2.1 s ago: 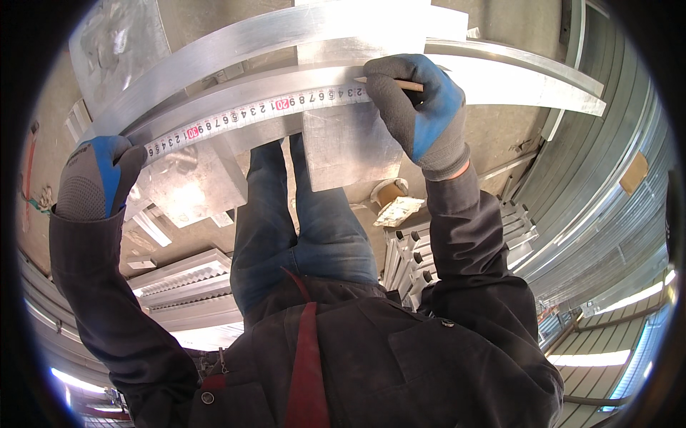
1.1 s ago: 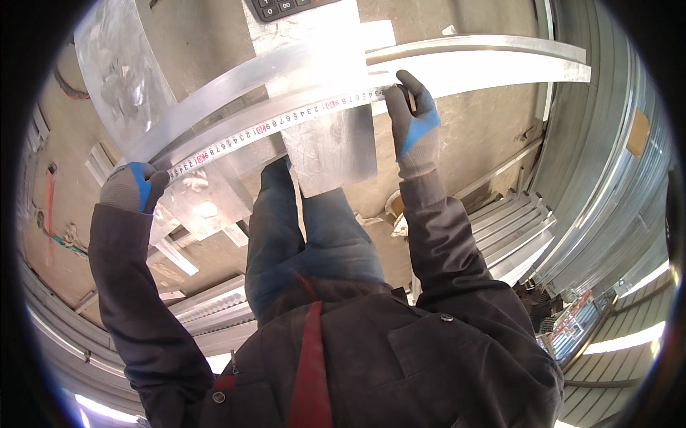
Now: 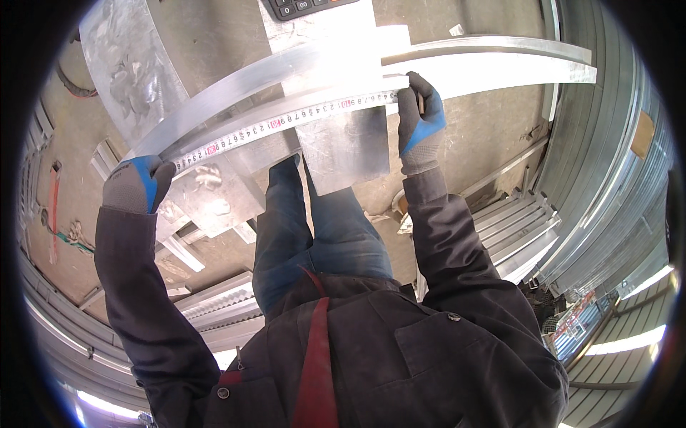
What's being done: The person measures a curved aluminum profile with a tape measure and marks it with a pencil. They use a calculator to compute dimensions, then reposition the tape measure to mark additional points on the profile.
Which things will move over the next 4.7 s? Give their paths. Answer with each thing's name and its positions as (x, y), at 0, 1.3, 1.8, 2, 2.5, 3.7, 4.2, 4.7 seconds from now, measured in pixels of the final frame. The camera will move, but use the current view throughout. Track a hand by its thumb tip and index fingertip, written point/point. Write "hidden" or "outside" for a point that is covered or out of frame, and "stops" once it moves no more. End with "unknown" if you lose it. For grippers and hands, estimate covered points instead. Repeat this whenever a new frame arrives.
wooden pencil: (420, 104) (421, 95) (403, 48) (376, 16) (376, 11) (357, 10) (384, 16) (336, 21)
left hand: (169, 166)/(156, 177) (178, 179)/(167, 192) (181, 176)/(174, 184) (184, 175)/(176, 181) (186, 178)/(178, 179) (187, 176)/(178, 182) stops
right hand: (403, 90)/(407, 78) (405, 84)/(407, 72) (386, 51)/(393, 20) (357, 29)/outside (355, 23)/outside (336, 23)/outside (361, 13)/outside (325, 20)/outside

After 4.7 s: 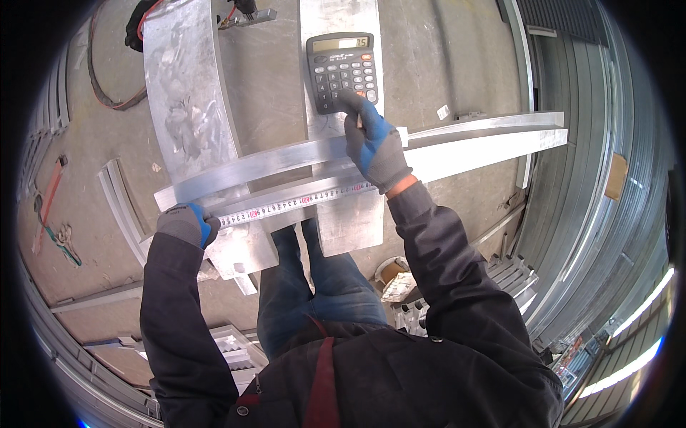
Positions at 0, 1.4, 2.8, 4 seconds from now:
tape measure: (300, 201) (303, 201) (303, 200) (286, 201)
wooden pencil: (359, 121) (356, 102) (426, 167) (333, 193)
right hand: (351, 119)/(343, 97) (350, 105)/(343, 79) (411, 157)/(418, 139) (317, 194)/(314, 180)

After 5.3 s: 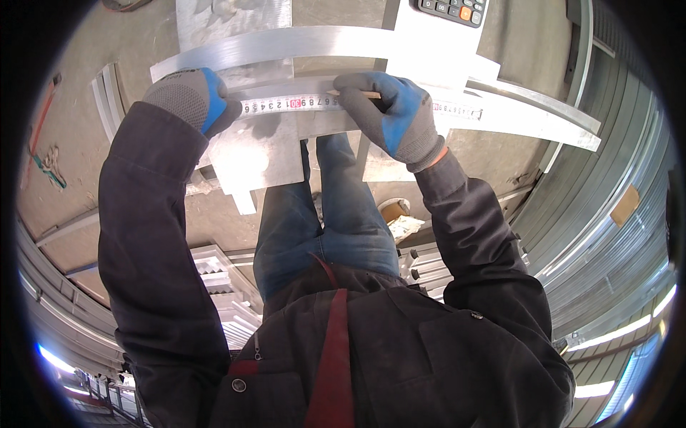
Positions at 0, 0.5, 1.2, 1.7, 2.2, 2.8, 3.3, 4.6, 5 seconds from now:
tape measure: hidden hidden (303, 103) (303, 103) (314, 104) (350, 105) (337, 107) (294, 106) (251, 109)
wooden pencil: (364, 94) (364, 93) (364, 92) (364, 92) (381, 86) (485, 43) (483, 79) (414, 99) (279, 98)
right hand: (345, 100)/(342, 87) (344, 98)/(342, 87) (344, 97)/(341, 86) (342, 96)/(341, 85) (360, 85)/(346, 65) (479, 36)/(483, 17) (472, 68)/(473, 41) (387, 94)/(391, 65) (256, 104)/(246, 87)

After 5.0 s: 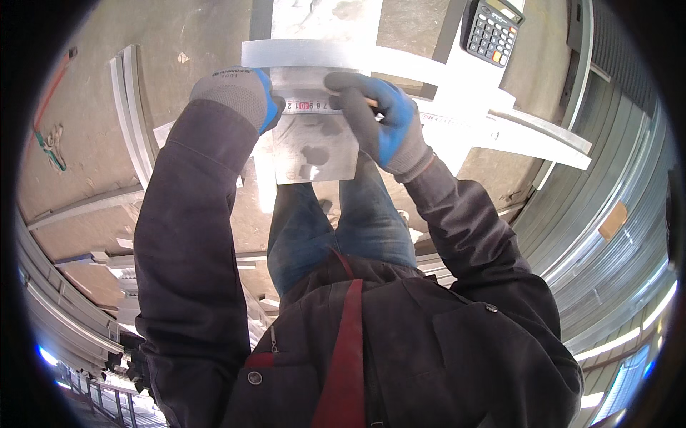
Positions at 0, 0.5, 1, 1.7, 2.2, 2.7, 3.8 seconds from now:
tape measure: (316, 106) hidden hidden hidden hidden hidden (387, 114)
wooden pencil: (367, 101) (347, 96) (346, 94) (345, 94) (345, 95) (344, 95) (511, 96)
right hand: (347, 101)/(335, 84) (325, 95)/(323, 89) (325, 94)/(321, 89) (325, 94)/(321, 89) (325, 94)/(320, 89) (325, 94)/(320, 89) (506, 87)/(512, 71)

